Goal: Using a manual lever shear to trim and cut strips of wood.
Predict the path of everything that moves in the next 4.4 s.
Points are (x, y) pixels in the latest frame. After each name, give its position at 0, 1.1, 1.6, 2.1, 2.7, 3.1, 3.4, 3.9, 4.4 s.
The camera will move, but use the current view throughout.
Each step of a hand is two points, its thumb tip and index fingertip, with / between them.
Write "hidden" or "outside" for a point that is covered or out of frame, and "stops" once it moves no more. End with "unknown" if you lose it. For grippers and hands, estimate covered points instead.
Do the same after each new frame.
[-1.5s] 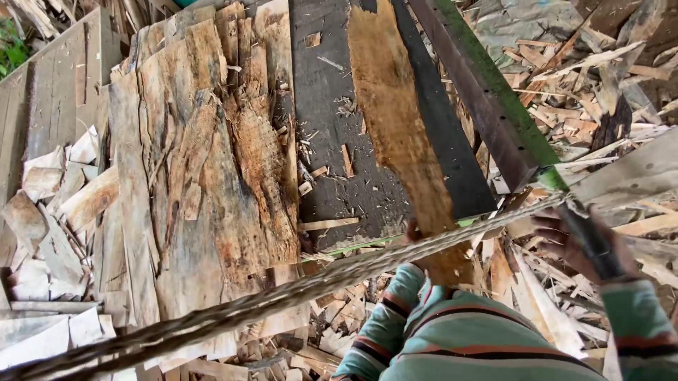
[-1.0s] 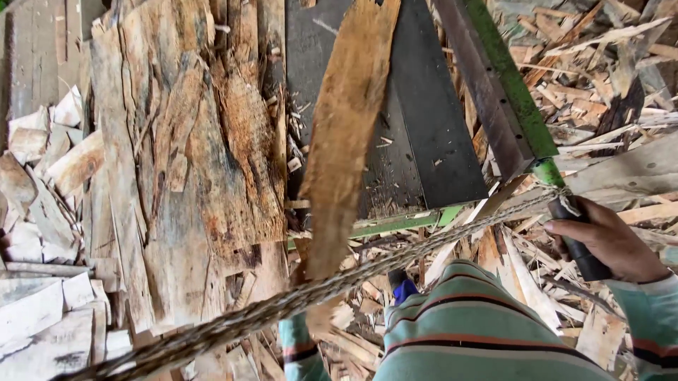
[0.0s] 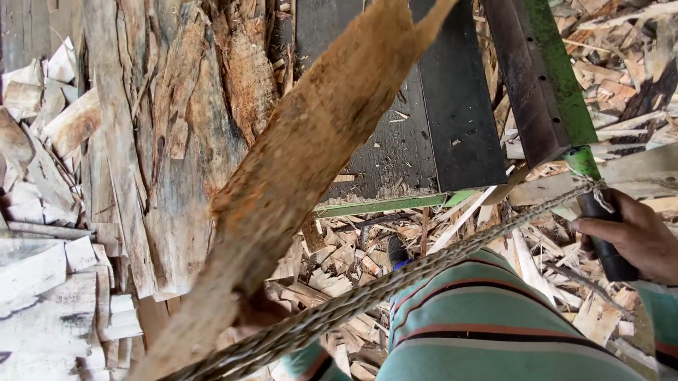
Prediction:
tan wood strip with a narrow end: (297, 159) (325, 115) (316, 127) (375, 91) (397, 94) (427, 102) (432, 109) (439, 101) (455, 98)
green shear lever with blade and black handle: (551, 95) (583, 106) (542, 114) (534, 98) (549, 102) (551, 101) (551, 102) (543, 102) (542, 108)
left hand: (252, 276)/(246, 265) (205, 156)/(207, 151) (219, 183)/(226, 170) (431, 206)/(435, 197) (419, 210)/(418, 200) (458, 222)/(451, 201) (471, 246)/(474, 235) (476, 217)/(471, 201) (485, 206)/(477, 192)
right hand: (572, 220)/(581, 211) (593, 233)/(613, 217) (557, 229)/(584, 227) (552, 224)/(567, 222) (558, 224)/(577, 225) (558, 227)/(571, 229) (557, 228)/(570, 230) (559, 227)/(574, 221) (554, 234)/(573, 213)

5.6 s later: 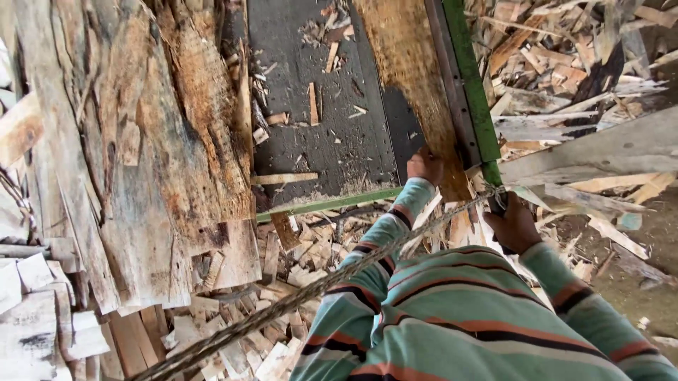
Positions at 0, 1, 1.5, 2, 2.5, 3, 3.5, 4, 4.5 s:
tan wood strip with a narrow end: (415, 74) (401, 113) (421, 124) (396, 132) (360, 125) (356, 100) (349, 107) (313, 131) (293, 156)
green shear lever with blade and black handle: (470, 106) (495, 122) stops
left hand: (437, 153)/(431, 150) (411, 218)/(413, 206) (414, 209)/(414, 202) (399, 212)/(399, 208) (388, 196)/(385, 197) (401, 177)/(369, 168) (382, 123)/(373, 125) (328, 151)/(336, 150) (326, 163)/(330, 160)
right hand: (485, 213)/(501, 203) (465, 195)/(459, 192) (449, 186)/(450, 180) (435, 196)/(435, 192) (454, 188)/(454, 185) (428, 230)/(434, 207) (428, 249)/(424, 238) (477, 230)/(468, 227) (551, 218)/(557, 204)

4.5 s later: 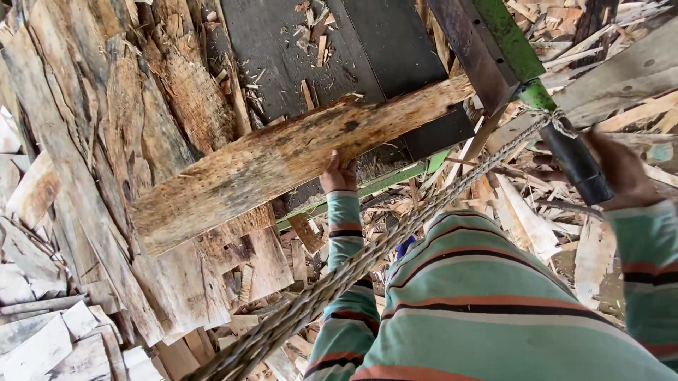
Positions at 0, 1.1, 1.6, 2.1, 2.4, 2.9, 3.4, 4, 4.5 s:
tan wood strip with a narrow end: (297, 150) (302, 107) (390, 93) (398, 64) (401, 54) (405, 53) (404, 50) (402, 48) (391, 66)
green shear lever with blade and black handle: (500, 53) (492, 48) (486, 46) (494, 39) (495, 38) (498, 47) (496, 45) (472, 61) (510, 35)
left hand: (332, 151)/(335, 147) (351, 146)/(351, 141) (413, 189)/(411, 177) (420, 156)/(397, 130) (427, 144)/(395, 113) (421, 135)/(391, 105) (422, 133)/(392, 104) (421, 134)/(392, 105) (391, 156)/(390, 142)
right hand: (576, 157)/(579, 142) (541, 174)/(552, 143) (534, 177)/(534, 154) (537, 173)/(536, 144) (537, 170)/(538, 139) (540, 168)/(553, 123) (537, 167)/(552, 122) (507, 178)/(523, 155) (541, 163)/(560, 136)

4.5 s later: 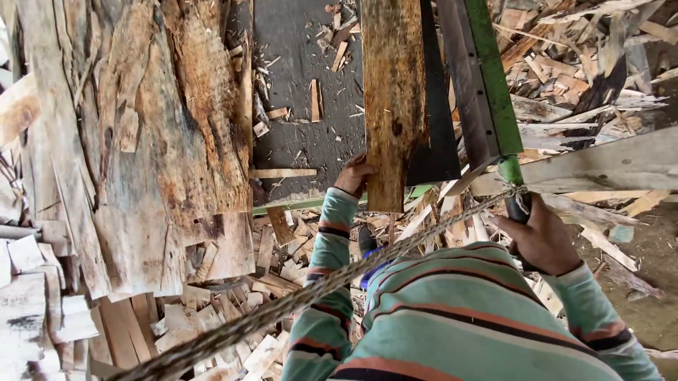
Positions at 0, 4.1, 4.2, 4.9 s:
gray-stained wood strip: hidden (187, 180) (217, 196) (229, 179)
green shear lever with blade and black handle: (487, 106) (495, 67) stops
left hand: (372, 174)/(374, 160) (241, 233)/(259, 217) (272, 254)/(287, 244) (264, 245)/(265, 235)
right hand: (495, 223)/(519, 203) (436, 220)/(444, 198) (392, 229)/(402, 206) (291, 230)/(299, 217)

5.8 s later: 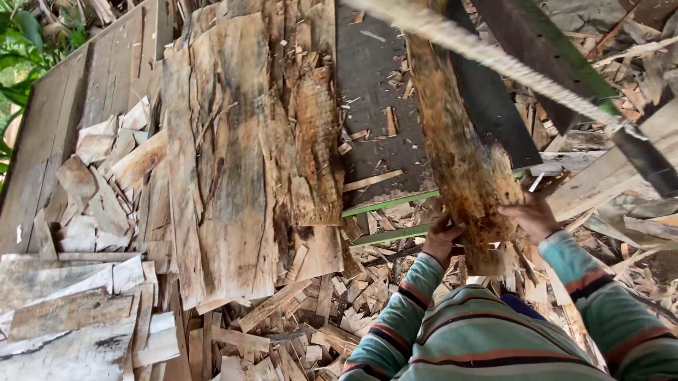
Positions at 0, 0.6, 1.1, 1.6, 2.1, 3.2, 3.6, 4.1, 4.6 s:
gray-stained wood strip: (456, 138) (473, 58) (479, 103) (472, 86) (473, 85) (451, 93) (460, 84) (447, 75) (469, 110)
green shear lever with blade and black handle: (567, 74) (567, 74) (567, 74) (565, 52) (541, 68) (552, 70) (555, 76) (559, 77) (561, 74)
left hand: (464, 225)/(461, 213) (518, 200)/(511, 192) (492, 214)/(477, 205) (484, 191)/(480, 183) (482, 158)/(473, 162) (447, 181)/(438, 180) (489, 185)/(450, 164) (468, 179)/(459, 164) (472, 195)/(469, 188)
right hand: (501, 208)/(520, 182) (494, 180)/(501, 153) (536, 182)/(533, 171) (637, 132)/(614, 144) (585, 159)/(589, 143) (600, 165)/(600, 155) (602, 172)/(597, 162) (606, 173)/(602, 165) (607, 167)/(610, 155)

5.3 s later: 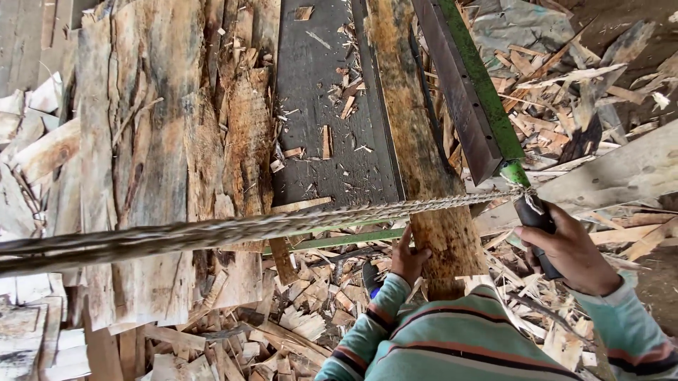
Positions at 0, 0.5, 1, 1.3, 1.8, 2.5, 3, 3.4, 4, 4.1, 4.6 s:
gray-stained wood strip: (418, 138) (422, 134) (430, 138) (428, 140) (434, 137) (415, 132) (416, 132) (446, 146) (440, 139) (423, 131) (380, 130)
green shear lever with blade and black handle: (485, 116) (478, 111) (471, 125) (480, 119) (481, 121) (492, 117) (493, 129) stops
left hand: (427, 248)/(410, 220) (430, 229)/(421, 217) (438, 219)/(420, 196) (432, 208)/(415, 187) (432, 202)/(412, 178) (413, 203)/(414, 191) (420, 194)/(426, 193) (435, 161)/(427, 150) (443, 172)/(438, 166) (437, 174)/(431, 170) (411, 179)/(411, 178)
right hand: (517, 230)/(520, 220) (519, 227)/(519, 215) (503, 233)/(511, 213) (511, 236)/(516, 214) (511, 238)/(523, 215) (521, 225)/(522, 221) (455, 250)/(455, 243) (476, 260)/(466, 249) (485, 239)/(482, 232) (491, 236)/(486, 233) (484, 240)/(486, 228)

